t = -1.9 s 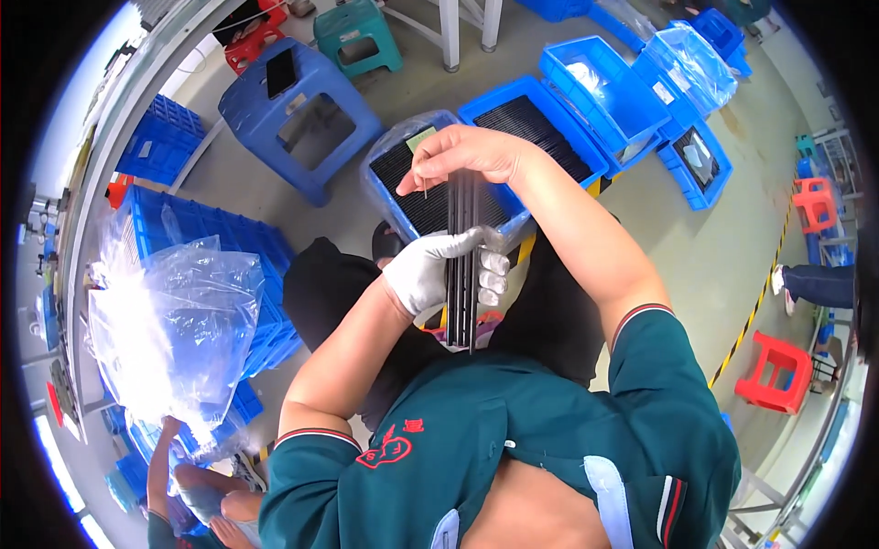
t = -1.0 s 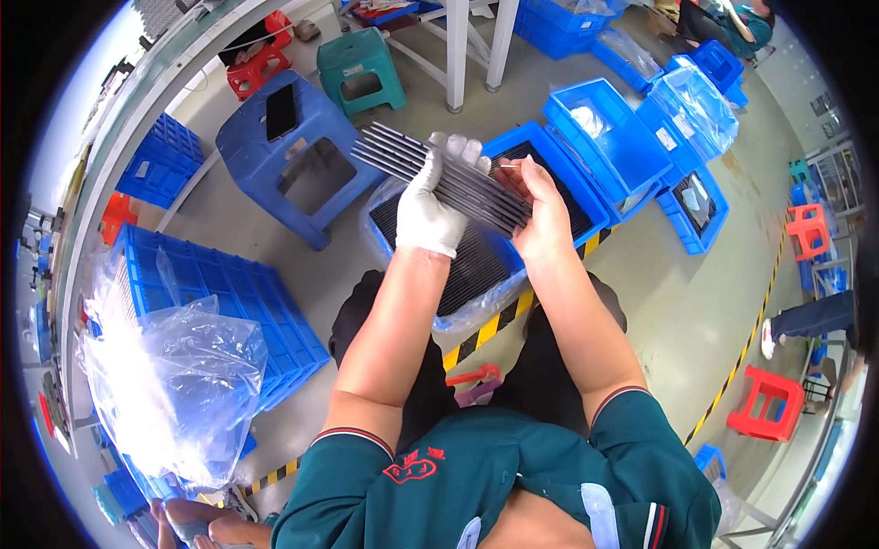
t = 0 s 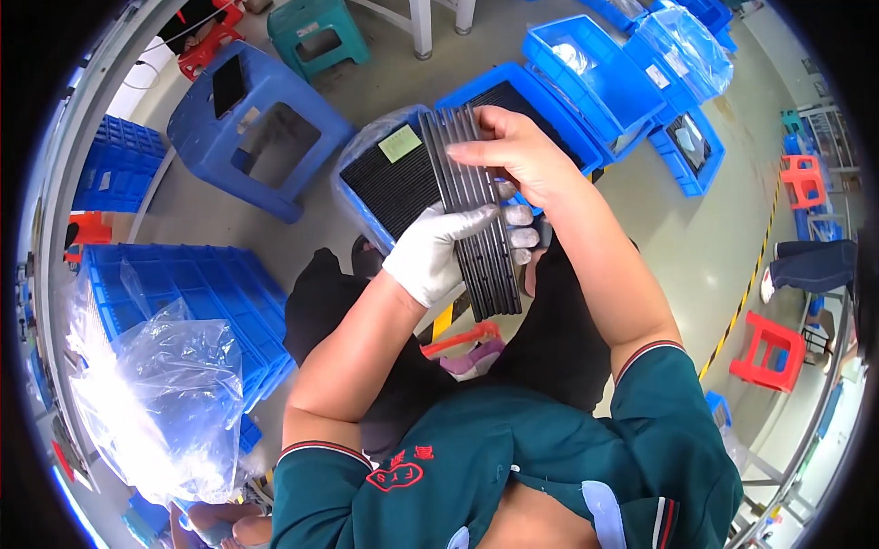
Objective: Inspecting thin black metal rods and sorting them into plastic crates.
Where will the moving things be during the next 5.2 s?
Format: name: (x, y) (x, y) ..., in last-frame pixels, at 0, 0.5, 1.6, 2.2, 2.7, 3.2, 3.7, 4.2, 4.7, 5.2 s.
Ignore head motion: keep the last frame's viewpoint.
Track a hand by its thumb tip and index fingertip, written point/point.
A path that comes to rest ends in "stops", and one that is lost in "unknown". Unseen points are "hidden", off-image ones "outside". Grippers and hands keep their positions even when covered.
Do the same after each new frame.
bundle of thin black rods: (472, 210) (479, 215) (480, 216) (480, 219) (478, 217) (474, 214) (461, 209) (447, 200) stops
left hand: (489, 206)/(507, 191) (495, 210)/(517, 195) (492, 207)/(520, 195) (494, 212)/(515, 196) (495, 214)/(513, 195) (493, 211)/(509, 192) (486, 209)/(498, 181) (473, 190)/(481, 175) stops
right hand: (454, 147)/(450, 131) (462, 153)/(457, 136) (475, 142)/(469, 122) (471, 146)/(466, 126) (473, 144)/(468, 123) (476, 139)/(474, 119) (509, 104)/(492, 104) (475, 150)/(467, 145) (459, 171)/(465, 162) (461, 157)/(463, 148)

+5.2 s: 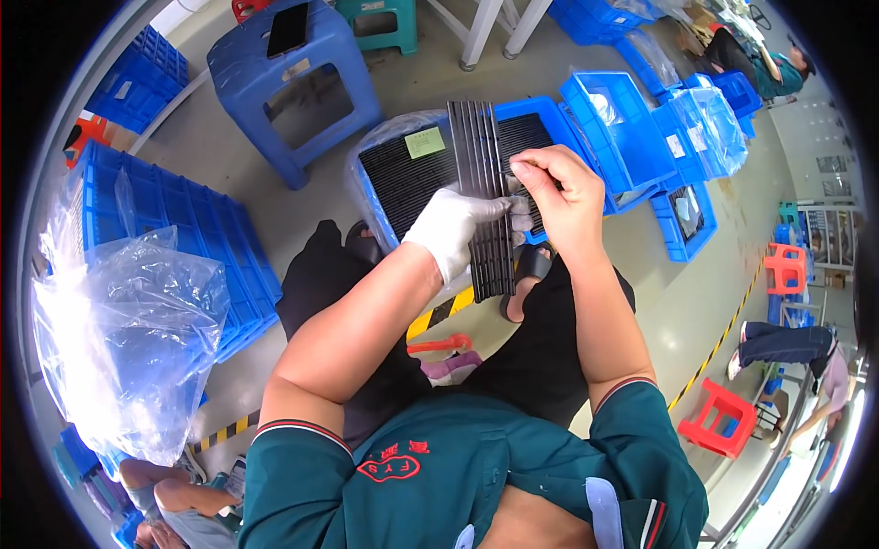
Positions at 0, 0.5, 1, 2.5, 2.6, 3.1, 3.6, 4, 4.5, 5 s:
right hand: (515, 167)/(520, 160) (500, 178)/(509, 172) (509, 165)/(515, 157) (495, 178)/(502, 170) (492, 181)/(499, 173) (499, 170)/(504, 161) (498, 178)/(505, 171) (493, 183)/(502, 172) stops

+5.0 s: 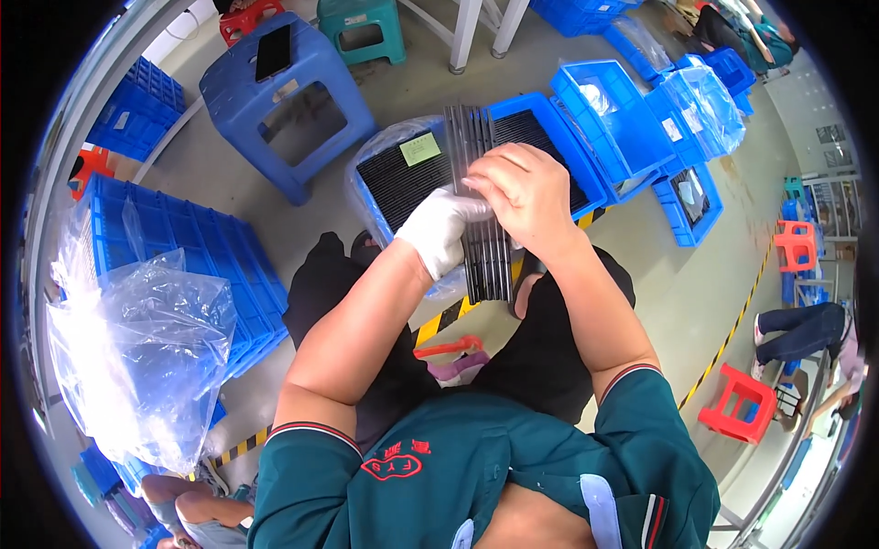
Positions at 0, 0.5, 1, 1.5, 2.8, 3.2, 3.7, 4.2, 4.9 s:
bundle of thin black rods: (479, 203) (480, 199) (478, 197) (480, 201) (457, 184) (436, 175) stops
small needle-tipped hand tool: hidden (498, 148) (486, 160) hidden (495, 160) (480, 178) hidden hidden hidden
left hand: (492, 202)/(498, 188) (499, 193)/(511, 188) (496, 194)/(504, 174) (498, 199)/(505, 186) (470, 166)/(484, 160) (440, 144)/(455, 141) (442, 156)/(446, 149) stops
right hand: (476, 180)/(481, 172) (499, 155)/(506, 149) (479, 172)/(480, 160) (474, 183)/(479, 172) (502, 162)/(501, 152) (483, 184)/(484, 177) (466, 193)/(469, 188) (466, 183)/(475, 177) (459, 191)/(463, 181)

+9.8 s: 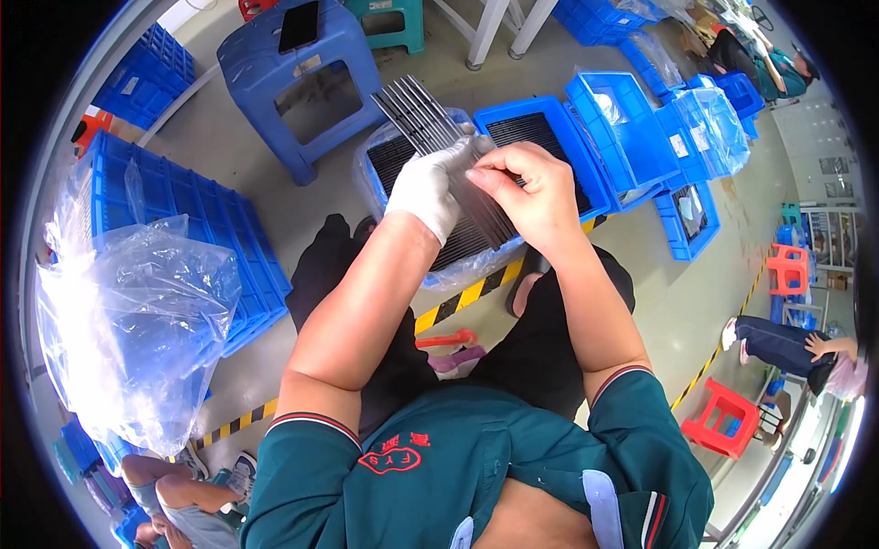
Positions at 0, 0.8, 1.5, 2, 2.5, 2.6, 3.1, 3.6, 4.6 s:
bundle of thin black rods: (449, 163) (446, 163) (493, 209) (545, 174) (528, 187) hidden hidden hidden hidden
small needle-tipped hand tool: hidden hidden hidden (632, 311) (647, 305) (649, 304) (662, 299) (644, 308) (605, 296)
left hand: (462, 138)/(476, 133) (460, 141)/(472, 135) (516, 200)/(515, 206) (557, 182)/(552, 181) (540, 200)/(535, 196) (544, 192)/(541, 188) (541, 191)/(538, 179) (533, 226)/(536, 212) (409, 175)/(400, 159)
right hand: (477, 175)/(482, 167) (462, 189)/(466, 177) (569, 301)/(580, 293) (633, 324)/(639, 306) (664, 304)/(663, 292) (666, 302)/(665, 290) (666, 309)/(667, 295) (651, 322)/(651, 302) (606, 308)/(611, 289)

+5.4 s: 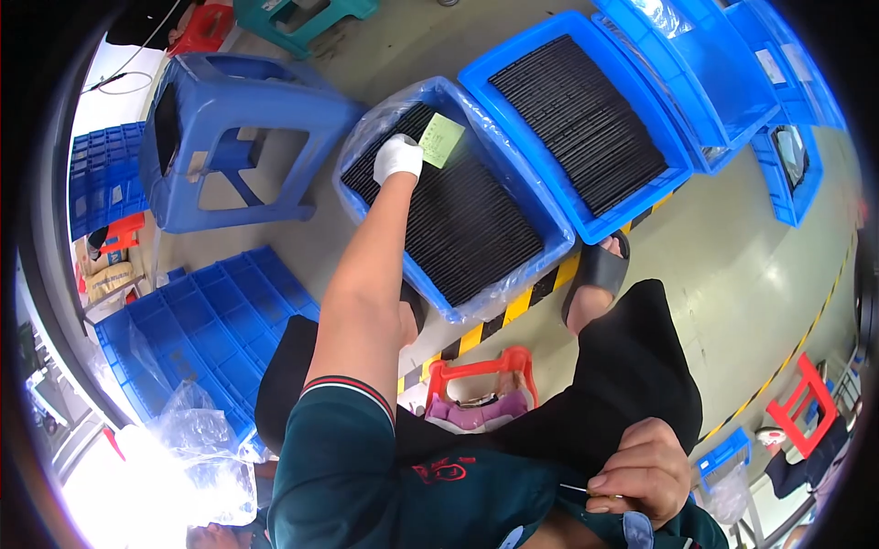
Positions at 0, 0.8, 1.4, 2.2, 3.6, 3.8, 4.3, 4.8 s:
bundle of thin black rods: hidden (375, 144) (385, 147) (389, 151) (435, 468) (354, 415) (311, 375) (373, 436)
green paper note: (439, 140) (484, 157) (484, 157) (484, 157) hidden hidden hidden hidden
small needle-tipped hand tool: (582, 489) (585, 494) (570, 483) (568, 491) (334, 399) (348, 393) (394, 372) hidden
left hand: (423, 149)/(420, 147) (388, 154)/(376, 143) (389, 159)/(386, 150) (401, 165)/(400, 157) (439, 470)/(471, 461) (317, 389)/(345, 396) (281, 364)/(278, 342) (370, 447)/(405, 408)
right hand: (580, 513)/(593, 483) (577, 517)/(597, 490) (561, 509)/(581, 481) (565, 512)/(578, 483) (335, 401)/(333, 375) (494, 373)/(475, 319) (426, 384)/(414, 367) (362, 359)/(357, 306)

